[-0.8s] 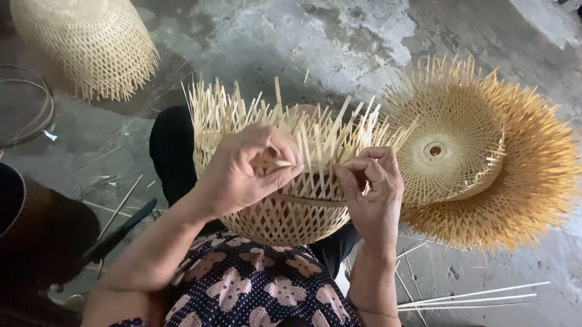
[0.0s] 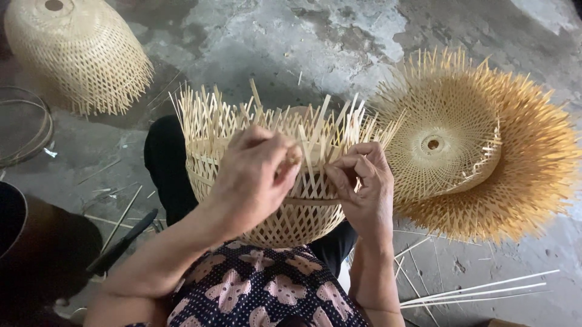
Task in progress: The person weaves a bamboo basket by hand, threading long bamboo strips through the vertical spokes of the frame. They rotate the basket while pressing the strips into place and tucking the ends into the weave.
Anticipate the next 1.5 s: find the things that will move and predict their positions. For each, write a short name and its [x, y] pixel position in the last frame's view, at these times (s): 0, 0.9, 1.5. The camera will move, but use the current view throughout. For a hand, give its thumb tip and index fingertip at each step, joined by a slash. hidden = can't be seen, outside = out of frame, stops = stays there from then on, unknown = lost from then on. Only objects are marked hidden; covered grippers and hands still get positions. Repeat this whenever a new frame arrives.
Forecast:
thin bamboo weaving strip: [314, 163] [324, 163] [329, 162]
left hand: [303, 162]/[293, 156] [320, 159]/[315, 126] [319, 163]/[312, 131]
right hand: [326, 168]/[332, 166] [332, 171]/[333, 170] [340, 178]/[337, 169]

